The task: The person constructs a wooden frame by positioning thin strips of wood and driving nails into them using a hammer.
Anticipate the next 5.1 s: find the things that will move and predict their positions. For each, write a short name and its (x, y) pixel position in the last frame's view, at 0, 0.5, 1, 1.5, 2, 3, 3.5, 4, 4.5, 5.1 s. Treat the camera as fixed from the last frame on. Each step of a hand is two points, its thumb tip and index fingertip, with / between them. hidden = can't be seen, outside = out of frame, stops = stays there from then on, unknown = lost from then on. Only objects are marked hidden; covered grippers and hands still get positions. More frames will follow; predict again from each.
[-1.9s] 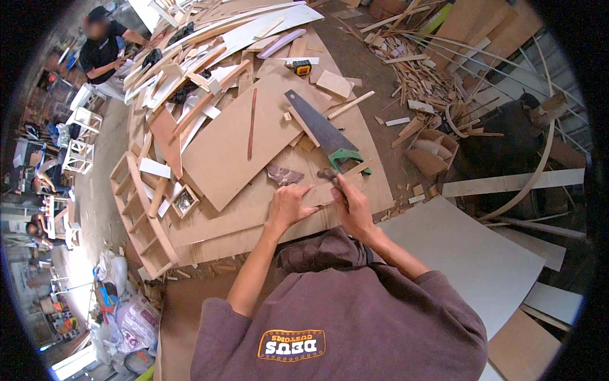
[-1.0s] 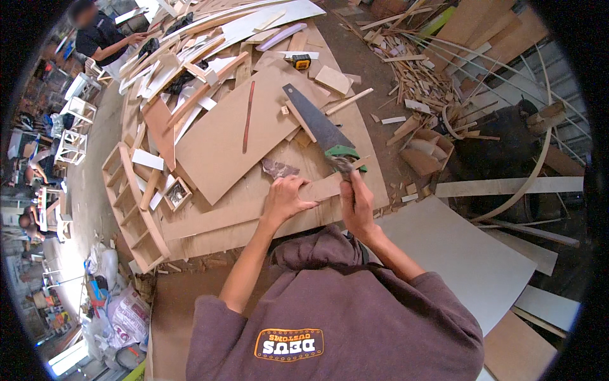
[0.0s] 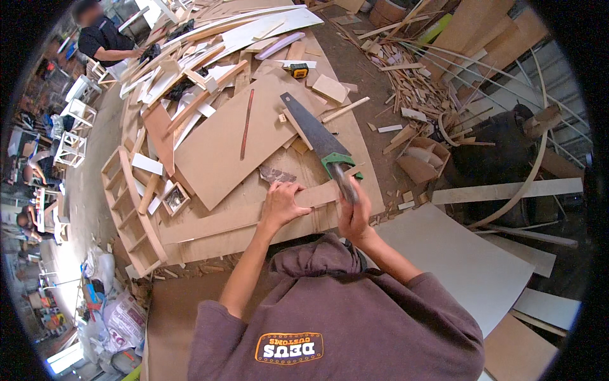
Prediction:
claw hammer with wooden handle: (344, 183) (320, 192) (337, 182) (333, 181) (224, 179) (207, 170) stops
rectangular wooden frame with one crossbar: (262, 211) (263, 213) (261, 211) (261, 229) stops
left hand: (309, 210)/(300, 192) (310, 211)/(301, 191) (311, 211)/(301, 191) (267, 215)/(254, 194) (159, 219)/(162, 218) (186, 214)/(177, 203) stops
right hand: (332, 194)/(329, 174) (324, 201)/(318, 185) (330, 195)/(327, 178) (333, 184)/(335, 175) (238, 184)/(230, 162) (191, 205)/(188, 202) (190, 205)/(190, 203) (194, 201)/(191, 198) stops

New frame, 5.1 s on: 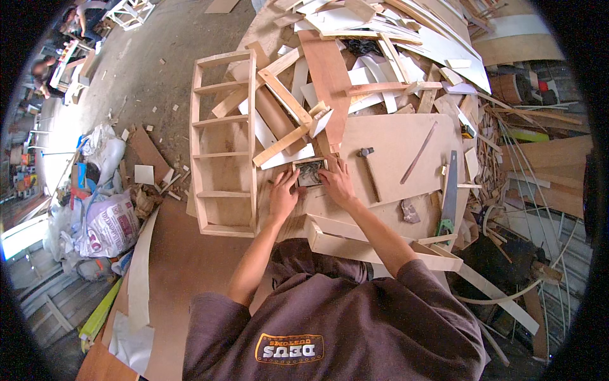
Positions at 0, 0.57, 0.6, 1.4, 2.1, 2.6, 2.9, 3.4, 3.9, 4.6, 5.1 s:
claw hammer with wooden handle: (369, 170) (369, 170) (369, 170) (369, 170) (369, 170) (369, 175) (441, 242) (453, 289) (451, 277) (450, 271) (459, 276)
rectangular wooden frame with one crossbar: (369, 247) (369, 247) (369, 247) (369, 247) (369, 247) (369, 247) (369, 247) (370, 228) stops
small metal nail: hidden hidden hidden hidden (322, 184) (331, 187) (397, 225) (433, 256) stops
left hand: (299, 190)/(298, 169) (303, 188)/(297, 170) (303, 188)/(297, 170) (305, 188)/(296, 169) (323, 188)/(323, 184) (331, 189)/(329, 184) (395, 227)/(393, 223) (432, 257)/(433, 254) stops
right hand: (322, 178)/(320, 172) (318, 176)/(317, 171) (318, 176)/(317, 171) (314, 180)/(316, 175) (327, 185)/(326, 178) (362, 175)/(363, 168) (429, 244)/(433, 234) (442, 287)/(444, 282) (441, 277)/(443, 270) (440, 272)/(442, 264) (448, 277)/(452, 267)

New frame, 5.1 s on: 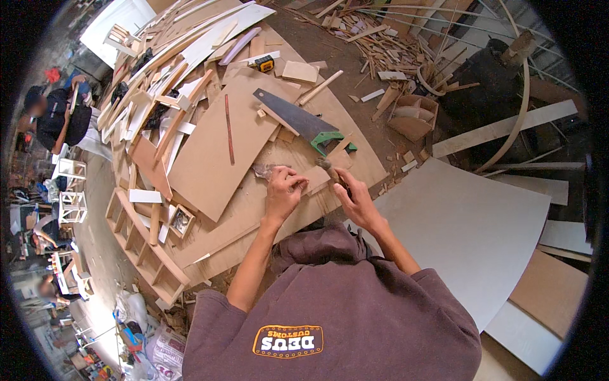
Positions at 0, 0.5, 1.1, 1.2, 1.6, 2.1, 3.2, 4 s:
claw hammer with wooden handle: (332, 173) (325, 183) (320, 180) (327, 175) (335, 175) (334, 167) (324, 166) (326, 179)
left hand: (306, 184)/(305, 180) (306, 184)/(305, 180) (314, 189)/(304, 169) (314, 192)/(303, 170) stops
right hand: (335, 185)/(335, 171) (328, 192)/(326, 174) (327, 188)/(325, 175) (330, 186)/(328, 172) (330, 184)/(328, 172) (339, 172)/(337, 168) (331, 175)/(330, 165) (332, 184)/(332, 174)

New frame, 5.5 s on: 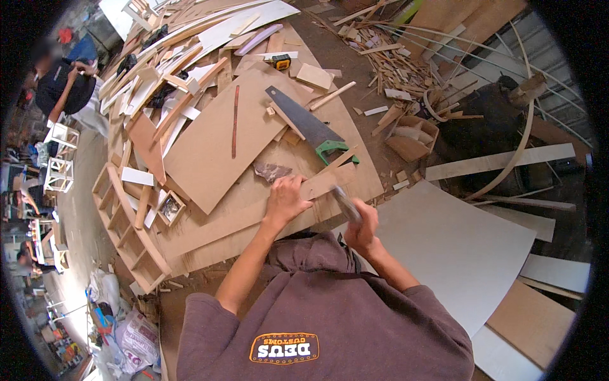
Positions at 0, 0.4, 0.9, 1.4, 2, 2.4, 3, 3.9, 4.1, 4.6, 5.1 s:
claw hammer with wooden handle: (347, 207) (336, 198) (322, 201) (328, 207) (329, 204) (335, 194) (321, 192) (328, 189) (323, 194) (340, 155) (241, 57)
rectangular wooden frame with one crossbar: (262, 211) (263, 210) (260, 210) (262, 213) (262, 212) (263, 212) (263, 213) (267, 211) (266, 212) (236, 186) (153, 140)
left hand: (313, 202)/(305, 180) (313, 201)/(304, 180) (311, 197)/(303, 178) (312, 200)/(304, 182) (312, 199)/(304, 181) (315, 200)/(304, 182) (315, 198)/(303, 181) (316, 199)/(304, 182) (315, 200)/(305, 180) (259, 172)/(248, 144) (100, 135)/(110, 127)
right hand: (338, 209)/(340, 198) (337, 208)/(338, 197) (327, 209)/(330, 201) (334, 212)/(331, 200) (336, 213)/(333, 200) (339, 203)/(338, 194) (327, 202)/(328, 195) (332, 202)/(331, 202) (330, 201)/(331, 204) (335, 166)/(332, 174) (214, 62)/(225, 65)

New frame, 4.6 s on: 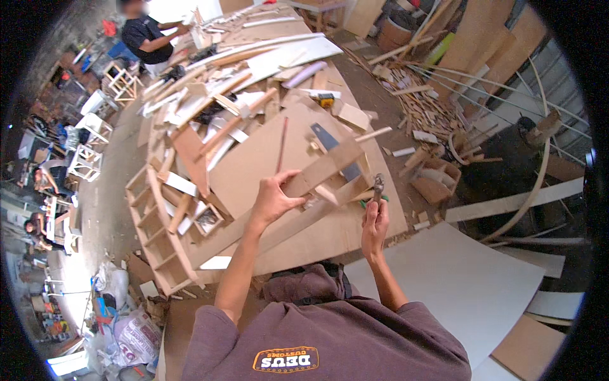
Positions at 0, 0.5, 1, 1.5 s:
claw hammer with wooden handle: (377, 192) (313, 103) (306, 79) (351, 113)
rectangular wooden frame with one crossbar: (285, 210) (225, 156) (234, 158) (265, 162)
left hand: (308, 200)/(300, 174) (171, 139)/(180, 134) (176, 128)/(188, 130) (215, 119)/(225, 125)
right hand: (373, 201)/(368, 208) (292, 102)/(297, 106) (277, 89)/(295, 99) (316, 106)/(338, 119)

